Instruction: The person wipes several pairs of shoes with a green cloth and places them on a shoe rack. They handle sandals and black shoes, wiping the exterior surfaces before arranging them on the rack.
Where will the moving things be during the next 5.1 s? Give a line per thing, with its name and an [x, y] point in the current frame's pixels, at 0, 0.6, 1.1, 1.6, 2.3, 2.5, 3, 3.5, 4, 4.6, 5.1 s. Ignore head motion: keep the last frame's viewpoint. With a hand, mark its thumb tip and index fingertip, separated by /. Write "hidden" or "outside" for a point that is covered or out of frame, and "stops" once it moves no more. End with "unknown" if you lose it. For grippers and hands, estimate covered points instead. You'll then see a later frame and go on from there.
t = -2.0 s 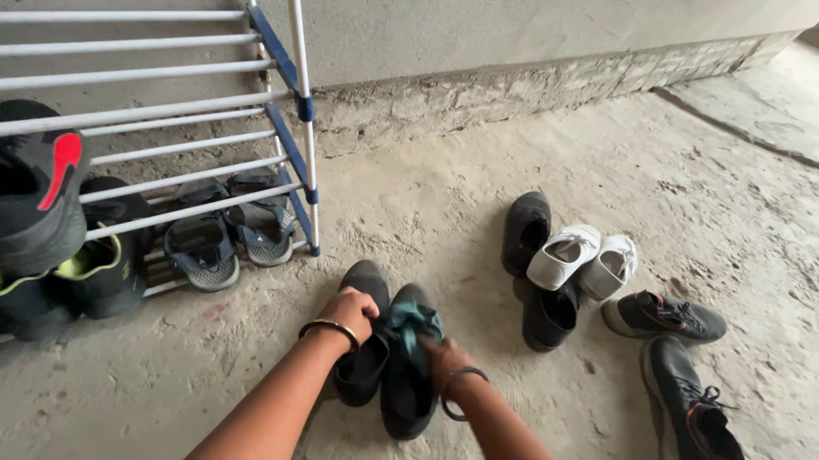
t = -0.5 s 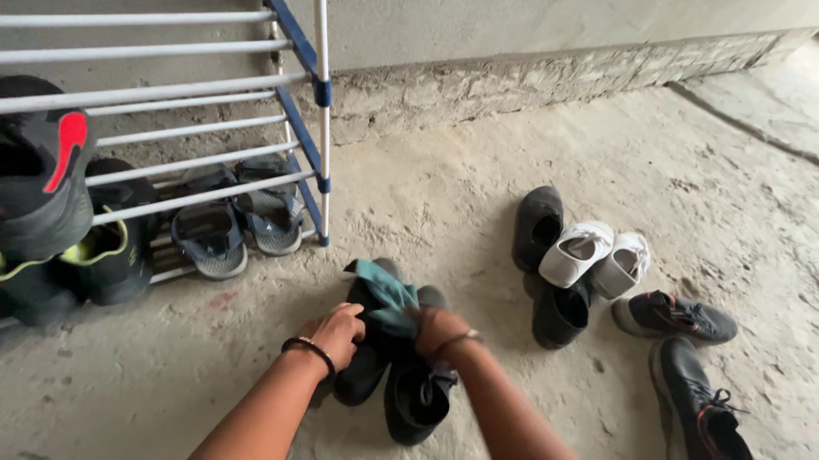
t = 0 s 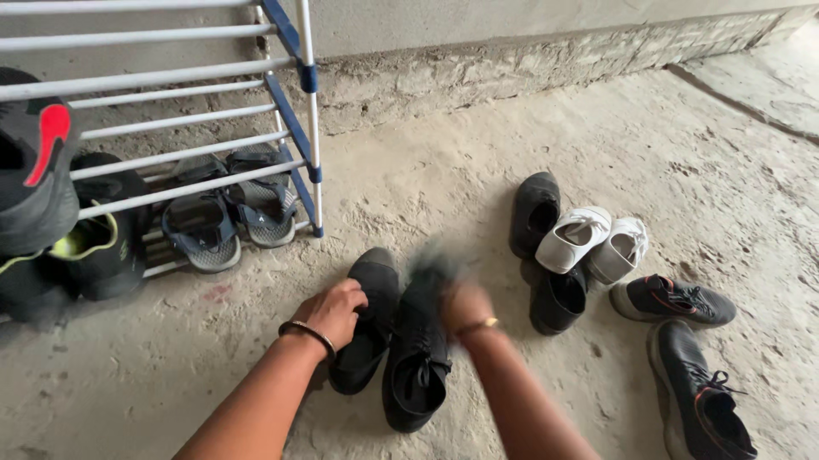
green cloth: [433, 271] [520, 177] [446, 327] [489, 221] [514, 229] [603, 134] [498, 297] [531, 373] stops
black lace-up shoe with grey toe: [365, 319] [370, 317] [372, 326] [373, 318] [393, 404] [388, 402] [338, 391] [354, 354] [344, 342] [375, 315] [371, 351]
black lace-up shoe with grey toe: [417, 355] [417, 355] [422, 378] [430, 345] [368, 331] [367, 325] [374, 324] [427, 364] [412, 342] [492, 257] [558, 125]
left hand: [354, 316]/[361, 308] [364, 378]/[401, 316] [406, 387]/[406, 366] [396, 350]/[394, 356] [398, 358]/[388, 327] [394, 357]/[384, 324] [398, 338]/[397, 342] [397, 335]/[401, 322] [388, 397]/[390, 391] [387, 333]/[397, 329] [388, 315]/[391, 311]
right hand: [444, 286]/[452, 269] [527, 221]/[537, 189] [442, 364]/[436, 313] [491, 234]/[497, 188] [537, 232]/[548, 205] [564, 193]/[606, 159] [508, 309]/[503, 271] [459, 350]/[460, 331] [425, 405]/[432, 390] [486, 258]/[498, 259] [516, 210]/[526, 220]

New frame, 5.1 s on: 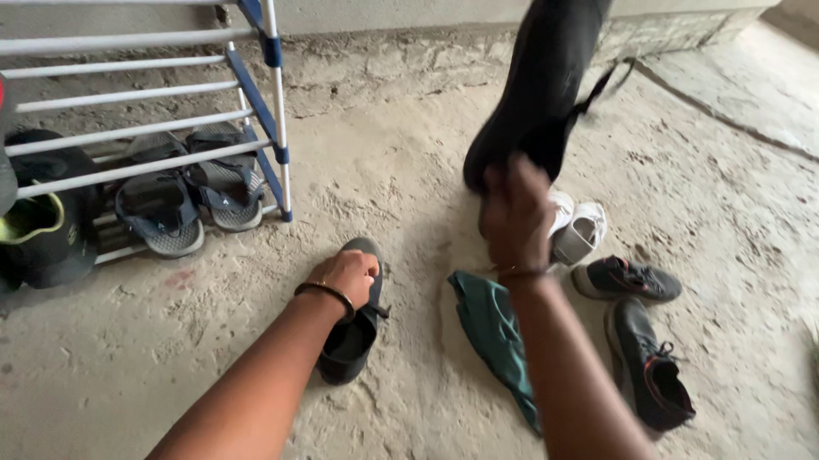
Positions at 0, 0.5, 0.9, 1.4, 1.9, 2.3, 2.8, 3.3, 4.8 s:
green cloth: [493, 335] [493, 335] [493, 335] [493, 335] [493, 335] [493, 335] [493, 335] [483, 297] [494, 158]
black lace-up shoe with grey toe: [352, 313] [355, 297] [355, 297] [355, 297] [368, 292] [384, 243] [370, 292] [375, 298] [375, 298]
black lace-up shoe with grey toe: [540, 89] [465, 197] [429, 273] [427, 293] stops
left hand: [369, 279]/[372, 275] [347, 265]/[351, 262] [340, 266]/[342, 266] [329, 290]/[329, 285] [311, 306]/[312, 303] [306, 307]/[311, 301] [311, 302]/[312, 299] [342, 287]/[345, 287] [365, 255]/[368, 240]
right hand: [496, 177]/[505, 187] [486, 200]/[481, 192] [434, 321]/[434, 316] [355, 329]/[369, 315] [371, 361]/[377, 343] [384, 253]/[385, 245] [366, 345]/[370, 336] [473, 302]/[483, 275] [467, 184]/[513, 153]

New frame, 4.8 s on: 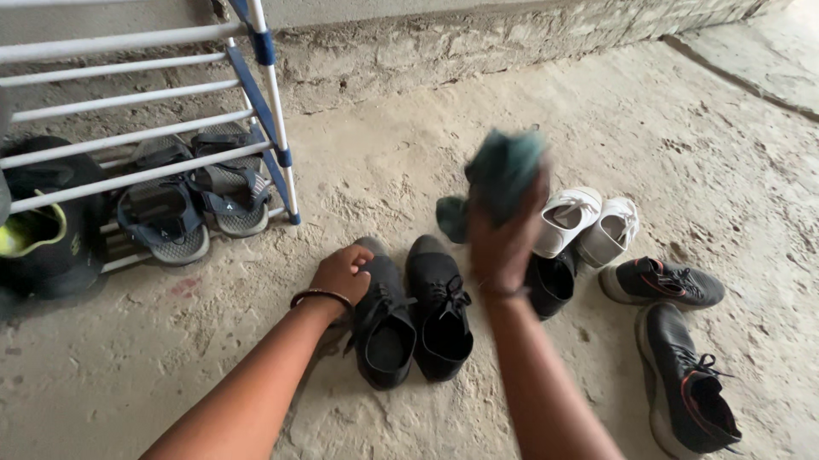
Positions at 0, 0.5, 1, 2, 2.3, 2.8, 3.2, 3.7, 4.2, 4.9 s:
green cloth: [499, 176] [477, 165] [394, 213] [445, 312] [439, 323] [409, 299] [422, 262] [399, 285] [382, 288] [403, 298]
black lace-up shoe with grey toe: [381, 314] [381, 314] [381, 314] [371, 311] [353, 310] [345, 297] [344, 284] [332, 289] [327, 293] [333, 290]
black lace-up shoe with grey toe: [439, 307] [439, 307] [439, 307] [439, 307] [400, 346] [386, 349] [361, 345] [352, 349] [353, 352] [376, 336]
left hand: [365, 273]/[368, 256] [357, 283]/[358, 265] [345, 294]/[348, 271] [370, 323]/[380, 291] [349, 323]/[351, 300] [358, 327]/[361, 318] [328, 308]/[331, 312] [324, 316]/[315, 332] [318, 335]/[325, 334] [344, 347]/[352, 335]
right hand: [470, 199]/[521, 162] [463, 195]/[504, 146] [414, 245]/[406, 201] [457, 324]/[457, 296] [453, 322]/[450, 302] [415, 324]/[395, 289] [433, 282]/[430, 237] [419, 310]/[405, 274] [390, 316]/[378, 287] [414, 315]/[412, 298]

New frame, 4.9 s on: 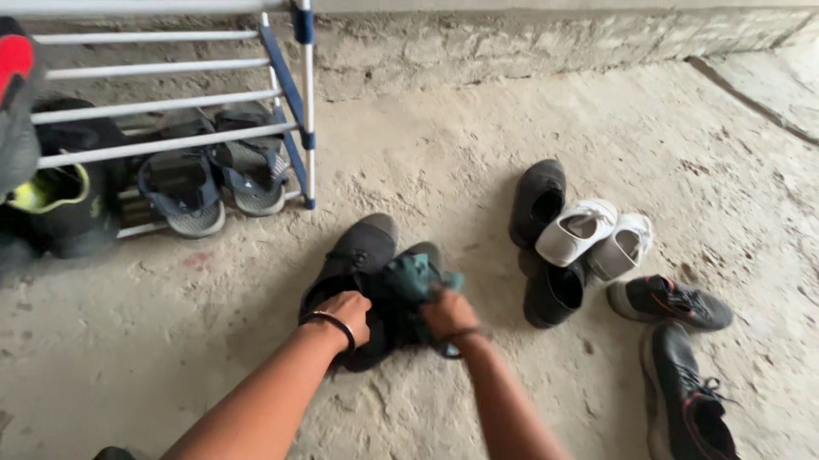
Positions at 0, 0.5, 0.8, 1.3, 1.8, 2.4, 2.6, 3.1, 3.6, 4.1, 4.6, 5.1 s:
green cloth: [415, 281] [421, 267] [427, 263] [816, 42] [596, 102] [536, 223] [512, 333] stops
black lace-up shoe with grey toe: [351, 264] [357, 261] [356, 262] [398, 286] [380, 283] [338, 325] [338, 325] [338, 325] [344, 292] [362, 212] [363, 296] [365, 308]
black lace-up shoe with grey toe: [390, 313] [394, 306] [394, 306] [445, 235] [453, 241] [396, 337] [396, 337] [398, 358] [405, 312] [419, 200] [416, 270] [425, 282]
left hand: [356, 320]/[364, 310] [345, 332]/[367, 306] [359, 330]/[361, 316] [423, 218]/[413, 230] [448, 235]/[429, 243] [402, 266]/[392, 252] [373, 283]/[370, 263] [312, 364]/[327, 332] [280, 305]/[287, 282] [302, 295]/[309, 273] [310, 287]/[314, 267] [312, 277]/[318, 257]
right hand: [426, 298]/[426, 282] [452, 269]/[454, 252] [443, 287]/[448, 275] [734, 119]/[752, 88] [668, 99]/[680, 21] [559, 228]/[562, 180] [511, 254]/[523, 211] [416, 319]/[426, 317] [334, 314]/[385, 322] [414, 227]/[423, 221] [410, 287]/[410, 280] [412, 309]/[412, 301]

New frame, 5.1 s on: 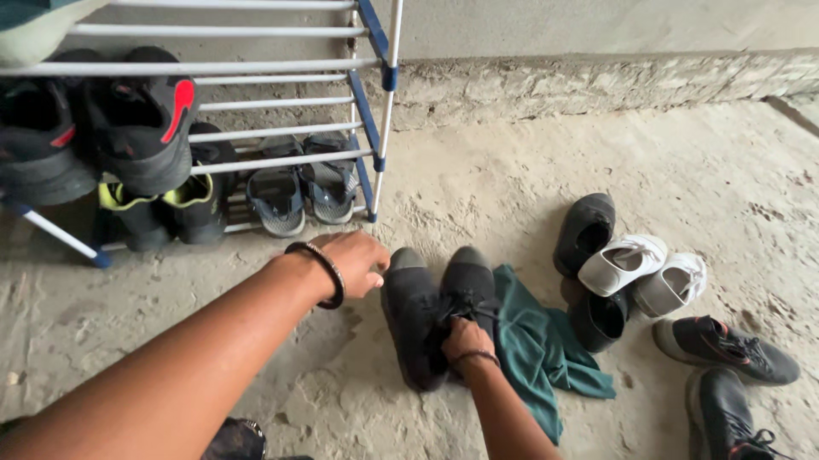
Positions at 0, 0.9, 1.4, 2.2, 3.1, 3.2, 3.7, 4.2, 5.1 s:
black lace-up shoe with grey toe: [415, 319] [409, 334] [397, 313] [388, 314] [386, 261] [372, 257] [362, 247] [204, 227] outside
black lace-up shoe with grey toe: [468, 304] [468, 317] [445, 325] [429, 353] [450, 285] [470, 267] [418, 302] [371, 254] outside
left hand: [378, 287]/[383, 272] [386, 299]/[389, 284] [354, 303]/[361, 281] [399, 305]/[397, 283] [402, 225]/[385, 202] [391, 216]/[372, 195] [370, 265]/[371, 230] [217, 233]/[249, 212] [3, 30]/outside
right hand: [455, 327]/[456, 321] [428, 358]/[452, 348] [432, 309]/[439, 311] [422, 313]/[421, 318] [498, 235]/[483, 247] [522, 228]/[505, 236] [420, 308]/[412, 261] [380, 266]/[364, 213] [193, 37]/outside

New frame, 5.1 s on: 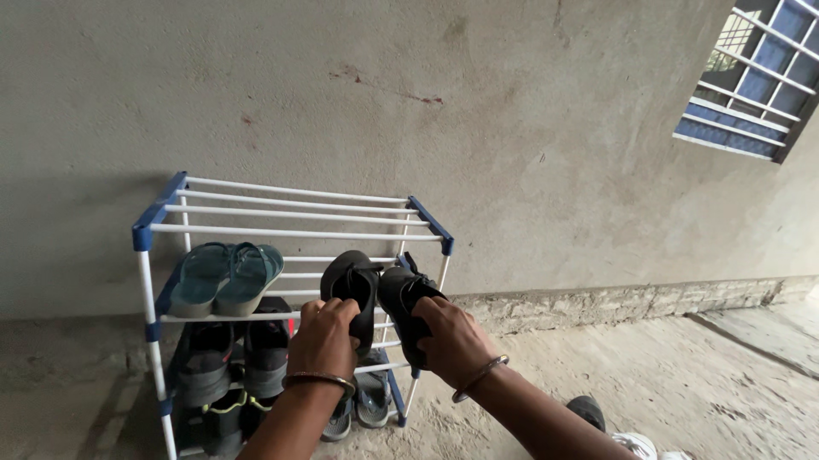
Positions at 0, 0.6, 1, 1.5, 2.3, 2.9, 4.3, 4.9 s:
black lace-up shoe with grey toe: [349, 294] [362, 260] [382, 274] [431, 298] [388, 200] [381, 203] [427, 210] hidden
black lace-up shoe with grey toe: [412, 310] [412, 267] [428, 282] [500, 303] [433, 212] [421, 211] [469, 211] hidden
left hand: [348, 337]/[356, 317] [364, 293]/[370, 277] [380, 284]/[390, 277] [429, 310]/[428, 276] [385, 214]/[396, 206] [393, 211]/[397, 213] [544, 371]/[552, 359] [496, 458]/[498, 449]
right hand: [424, 339]/[421, 318] [417, 297]/[415, 281] [435, 304]/[435, 287] [502, 296]/[495, 267] [444, 222]/[442, 213] [428, 225]/[427, 213] [587, 354]/[578, 342] outside

